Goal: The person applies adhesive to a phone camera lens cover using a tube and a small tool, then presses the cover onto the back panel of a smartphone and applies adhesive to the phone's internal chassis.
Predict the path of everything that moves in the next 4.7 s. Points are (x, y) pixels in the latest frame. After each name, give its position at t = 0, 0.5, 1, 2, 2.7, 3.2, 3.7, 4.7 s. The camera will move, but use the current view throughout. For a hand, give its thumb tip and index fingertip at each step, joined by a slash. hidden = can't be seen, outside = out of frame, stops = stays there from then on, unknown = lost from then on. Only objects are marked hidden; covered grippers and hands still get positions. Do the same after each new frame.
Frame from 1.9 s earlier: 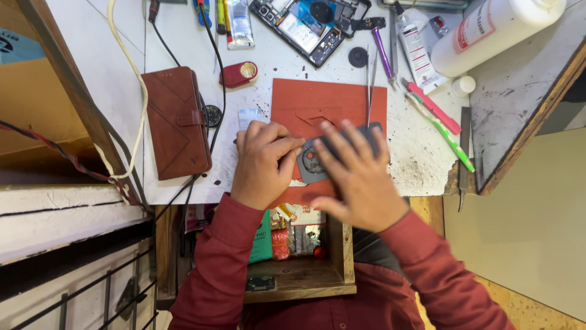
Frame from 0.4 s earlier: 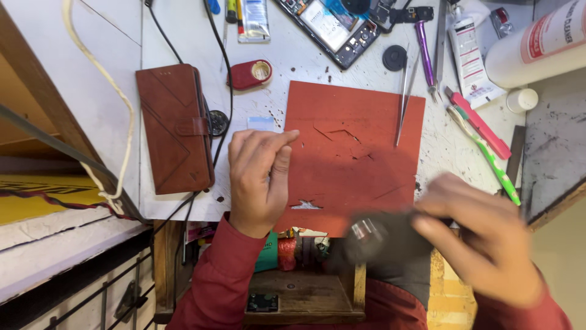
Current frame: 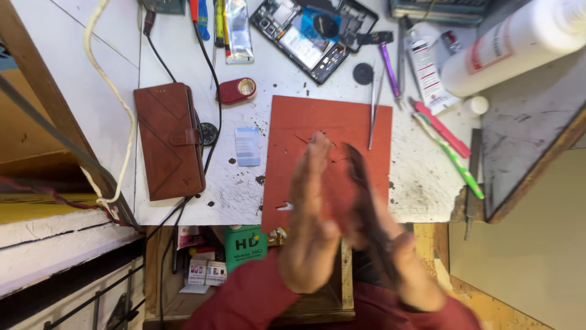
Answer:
dark grey phone back panel: (368, 211) (461, 182) (420, 204) (423, 215) (387, 226) (387, 230) (401, 242) (373, 265)
left hand: (330, 230)/(318, 159) outside (371, 232)/(367, 229) (379, 236)/(373, 242) (362, 210)/(343, 234) (355, 206)/(345, 230) (375, 233)/(379, 229) (375, 220)/(371, 202)
right hand: (407, 231)/(357, 186) (505, 205)/(451, 163) (400, 224)/(396, 210) (397, 234)/(394, 227) (375, 248)/(368, 232) (368, 254)/(363, 243) (392, 231)/(388, 224) (364, 261)/(359, 249)

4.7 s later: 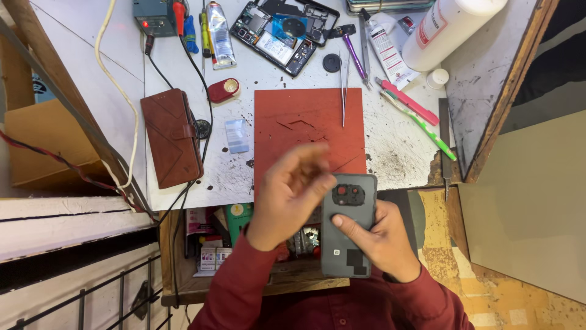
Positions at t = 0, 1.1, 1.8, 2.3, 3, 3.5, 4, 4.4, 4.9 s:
dark grey phone back panel: (348, 225) (393, 175) (350, 219) (344, 227) (343, 225) (345, 227) (449, 188) (412, 166) (311, 165)
left hand: (328, 172)/(325, 159) (345, 207)/(343, 210) (296, 157)/(289, 179) (288, 152)/(294, 166) (321, 160)/(305, 170) (309, 150)/(311, 142) (207, 131)/(217, 126) (299, 151)/(283, 107) (257, 135)/(292, 121)
right hand: (338, 221)/(334, 212) (398, 167)/(400, 158) (343, 215)/(339, 204) (336, 225)/(333, 217) (331, 223)/(329, 218) (345, 223)/(339, 214) (446, 158)/(434, 151) (402, 161)/(408, 148) (446, 211)/(418, 201)

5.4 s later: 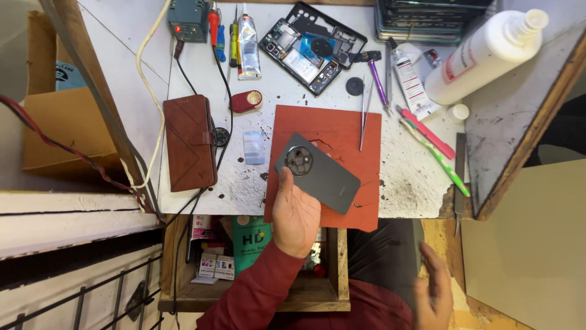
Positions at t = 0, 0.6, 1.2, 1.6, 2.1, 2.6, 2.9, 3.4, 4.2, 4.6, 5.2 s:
yellow and white glue tube: hidden hidden hidden hidden hidden hidden hidden (320, 270) (457, 223) (360, 161) (319, 144)
small white glue cap with pin: hidden hidden hidden hidden hidden hidden hidden hidden (321, 211) (273, 180) (273, 177)
left hand: (283, 170)/(308, 149) (241, 187)/(227, 155) (454, 239)/(490, 228) (450, 243)/(501, 249) (300, 125)/(293, 117) (302, 146)/(297, 138) (310, 251)/(302, 236) (310, 273)/(308, 266) (314, 210)/(311, 219) (266, 176)/(268, 182) (269, 174)/(267, 183)
right hand: (402, 274)/(410, 260) (332, 214)/(343, 154) (481, 251)/(524, 213) (481, 284)/(520, 266) (443, 254)/(437, 268) (418, 274)/(411, 265) (397, 271)/(397, 264) (357, 288)/(361, 268) (451, 207)/(445, 203) (388, 128)/(363, 153) (318, 114)/(319, 143)

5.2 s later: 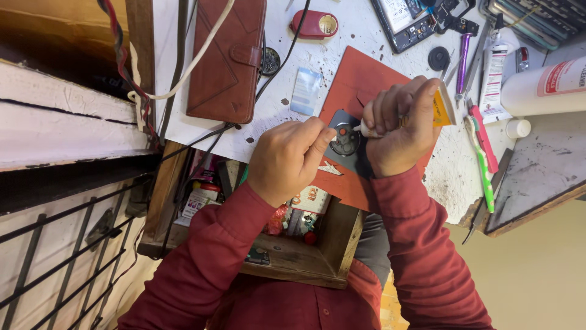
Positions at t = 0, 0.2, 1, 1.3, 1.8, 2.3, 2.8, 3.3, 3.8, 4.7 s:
yellow and white glue tube: (412, 117) (410, 117) (401, 111) (397, 111) (391, 116) (389, 120) (393, 128) (396, 126) (388, 116) (398, 131)
right hand: (441, 79)/(407, 115) (438, 80)/(403, 115) (428, 74)/(396, 110) (425, 73)/(393, 111) (413, 79)/(385, 109) (409, 84)/(380, 119) (409, 95)/(384, 130) (424, 88)/(392, 125) (411, 78)/(384, 116) (420, 98)/(390, 132)

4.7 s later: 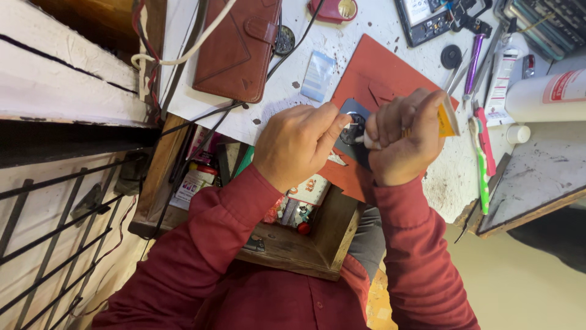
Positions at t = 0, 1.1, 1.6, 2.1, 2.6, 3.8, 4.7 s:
yellow and white glue tube: (416, 126) (427, 117) (424, 110) (410, 126) (417, 124) (408, 116) (424, 117)
right hand: (444, 94)/(406, 128) (466, 83)/(424, 118) (456, 73)/(417, 107) (432, 92)/(398, 128) (449, 88)/(410, 124) (436, 81)/(399, 116) (457, 83)/(419, 115)

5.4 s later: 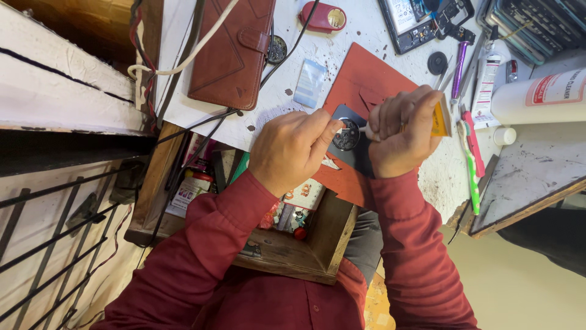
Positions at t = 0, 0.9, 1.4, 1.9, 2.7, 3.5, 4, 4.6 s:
yellow and white glue tube: (412, 124) (511, 143) (403, 129) (395, 133) (407, 138) (254, 36) (258, 19) (281, 30)
small white glue cap with pin: (341, 128) (327, 114) (349, 140) (342, 142) (344, 142) (200, 76) (210, 57) (226, 71)
round black lens cover on blue film: (428, 5) (428, 5) (428, 5) (428, 5) (428, 5) (428, 5) outside (429, 225)
left hand: (338, 123)/(318, 133) (330, 122)/(327, 112) (346, 142)/(348, 132) (341, 142)/(344, 131) (333, 140)/(330, 142) (243, 63)/(221, 42) (227, 60)/(205, 31) (367, 215)/(377, 198)
right hand: (442, 92)/(408, 121) (540, 145)/(524, 145) (433, 128)/(407, 110) (421, 130)/(395, 111) (407, 137)/(430, 115) (491, 31)/(473, 34) outside (459, 247)/(471, 244)

